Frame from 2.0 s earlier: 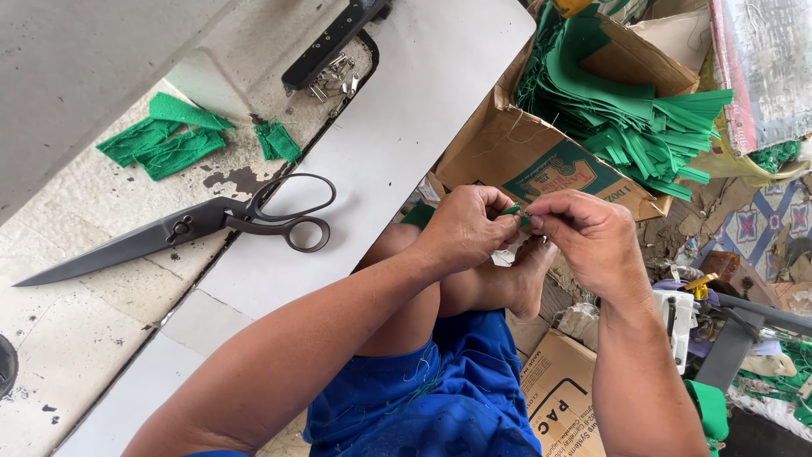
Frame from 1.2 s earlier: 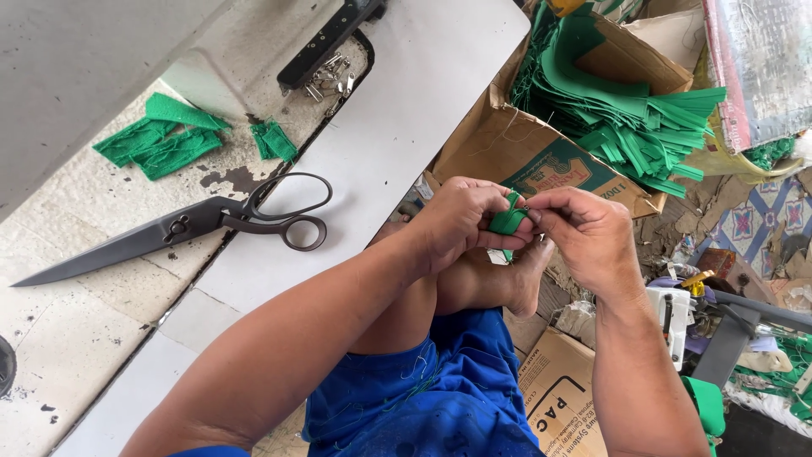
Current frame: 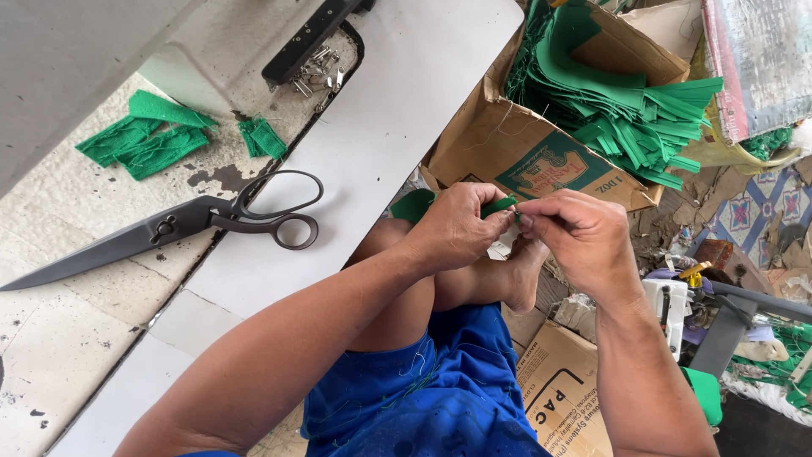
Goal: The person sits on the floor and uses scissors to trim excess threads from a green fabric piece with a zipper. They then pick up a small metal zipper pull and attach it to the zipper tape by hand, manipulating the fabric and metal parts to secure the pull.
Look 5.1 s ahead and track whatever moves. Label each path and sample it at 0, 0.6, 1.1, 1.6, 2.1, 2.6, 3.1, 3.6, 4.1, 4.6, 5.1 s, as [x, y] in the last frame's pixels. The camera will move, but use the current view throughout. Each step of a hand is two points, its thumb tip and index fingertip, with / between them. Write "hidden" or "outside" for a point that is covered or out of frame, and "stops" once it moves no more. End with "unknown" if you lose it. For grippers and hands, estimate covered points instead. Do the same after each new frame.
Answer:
green fabric zipper panel: [499, 207] [504, 213] [503, 218] [497, 199] [425, 189] [437, 178] [496, 198] [513, 196] [511, 207] [512, 206] [506, 209]
small metal zipper pull: [516, 211] [524, 222] [515, 226] [517, 196] [525, 193] [522, 196] [512, 194] [526, 190] [522, 197] [516, 202] [507, 204]
left hand: [511, 216]/[518, 219] [520, 227]/[520, 231] [516, 237]/[516, 244] [516, 209]/[519, 211] [515, 198]/[521, 195] [508, 201]/[518, 192] [514, 204]/[520, 194] [512, 191]/[514, 185] [511, 199]/[509, 202] [506, 209]/[510, 208] [503, 203]/[507, 206]
right hand: [522, 217]/[523, 217] [536, 217]/[529, 219] [533, 227]/[523, 227] [520, 215]/[537, 181] [513, 217]/[543, 177] [516, 223]/[526, 187] [515, 200]/[517, 187] [519, 196]/[525, 188] [522, 203]/[526, 193] [520, 206]/[518, 196] [509, 208]/[509, 195]

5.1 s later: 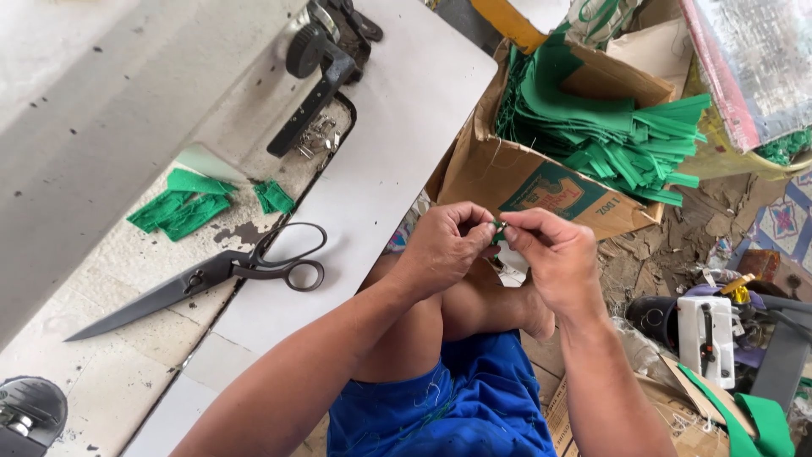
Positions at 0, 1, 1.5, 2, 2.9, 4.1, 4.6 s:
left hand: [493, 227]/[498, 230] [490, 229]/[495, 230] [494, 223]/[499, 224] [494, 226]/[499, 226] [494, 216]/[500, 210] stops

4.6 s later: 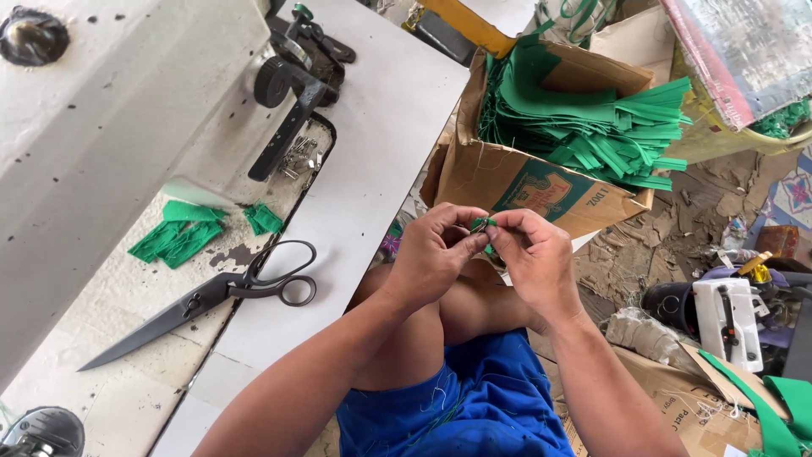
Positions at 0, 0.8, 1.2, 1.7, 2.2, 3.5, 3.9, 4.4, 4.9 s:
green fabric zipper panel: [482, 230] [479, 230] [475, 228] [473, 236] [474, 239] [469, 218] [482, 222] [476, 218] [474, 264]
left hand: [489, 235]/[488, 217] [484, 239]/[481, 212] [467, 215]/[475, 214] [468, 216]/[474, 221] [470, 226]/[474, 220] [471, 230]/[472, 231] [472, 227]/[475, 231] [470, 228]/[476, 231] [477, 238]/[480, 241]
right hand: [489, 232]/[486, 233] [480, 237]/[481, 232] [479, 230]/[477, 232] [480, 230]/[478, 236] [484, 228]/[483, 234] [469, 237]/[471, 236] [469, 235]/[466, 240] [472, 238]/[467, 241] [493, 249]/[492, 247]

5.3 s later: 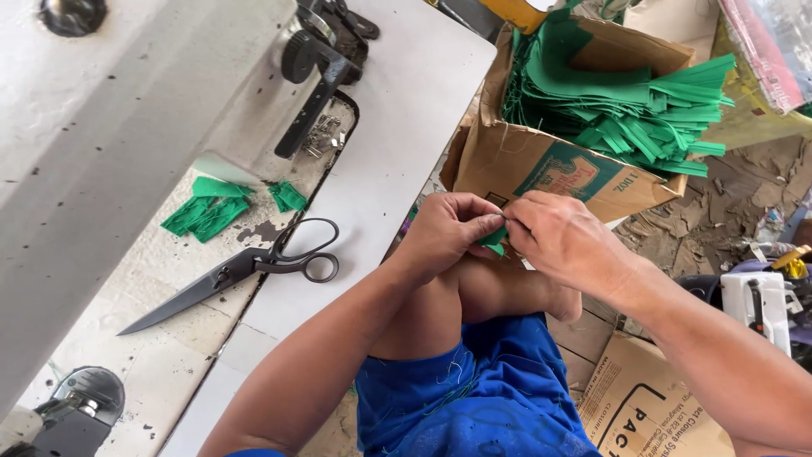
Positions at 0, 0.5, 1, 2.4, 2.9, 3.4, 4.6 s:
green fabric zipper panel: [494, 237] [498, 235] [513, 234] [530, 277] [544, 272] [546, 268] [66, 361]
left hand: [502, 221]/[503, 217] [498, 229]/[504, 233] [503, 229]/[508, 210] [534, 334]/[522, 348] [539, 327]/[530, 342] [542, 327]/[534, 339] [279, 406]/[251, 424]
right hand: [508, 220]/[523, 233] [519, 229]/[517, 232] [533, 233]/[526, 237] [566, 334]/[565, 351] [583, 320]/[584, 344] [578, 321]/[579, 343] [468, 349]/[461, 344]

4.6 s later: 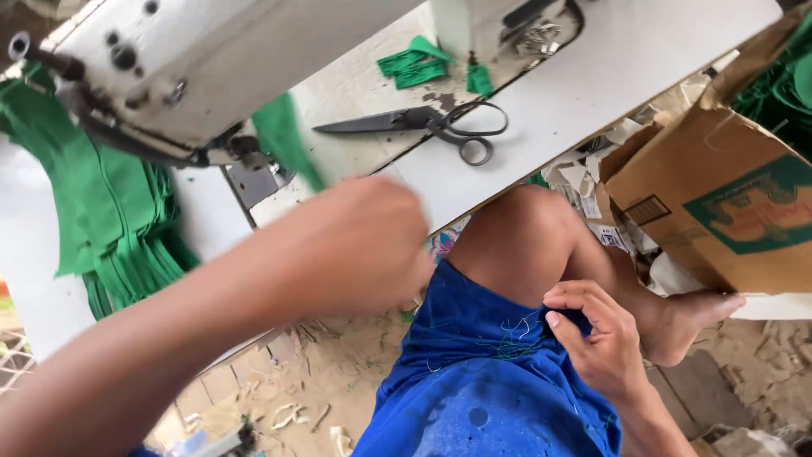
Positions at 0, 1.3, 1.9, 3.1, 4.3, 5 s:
green fabric zipper panel: [287, 140] [202, 246] [230, 239] [226, 241] [231, 249] [234, 229]
left hand: [392, 259]/[359, 264] [341, 244]/[345, 254] [385, 238]/[378, 262] [382, 254]/[371, 270] [380, 251]/[375, 272] [373, 240]/[361, 255]
right hand: [549, 316]/[546, 308] [364, 201]/[355, 194] [387, 251]/[381, 235] [378, 263]/[390, 259] [381, 281]/[377, 262] [377, 254]/[387, 249]

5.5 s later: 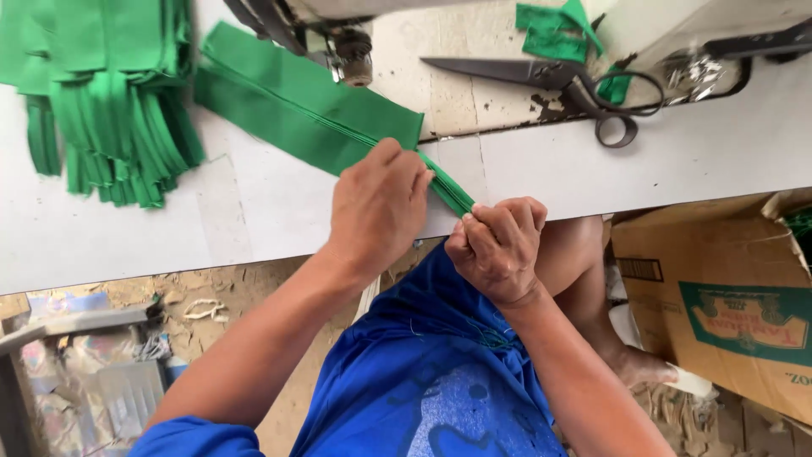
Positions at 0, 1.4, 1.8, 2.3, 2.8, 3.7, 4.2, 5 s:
green fabric zipper panel: [315, 112] [338, 186] [357, 209] [366, 216] [372, 207] [154, 62] outside hidden
left hand: [423, 178]/[409, 192] [308, 163]/[300, 170] [270, 123]/[274, 133] [309, 157]/[301, 133] [315, 147]/[298, 124] [135, 4]/outside outside [635, 291]/[649, 286]
right hand: [458, 216]/[463, 217] [427, 329]/[439, 355] [438, 350]/[452, 377] [437, 350]/[458, 374] [449, 335]/[470, 354] [400, 400]/[406, 400] unknown

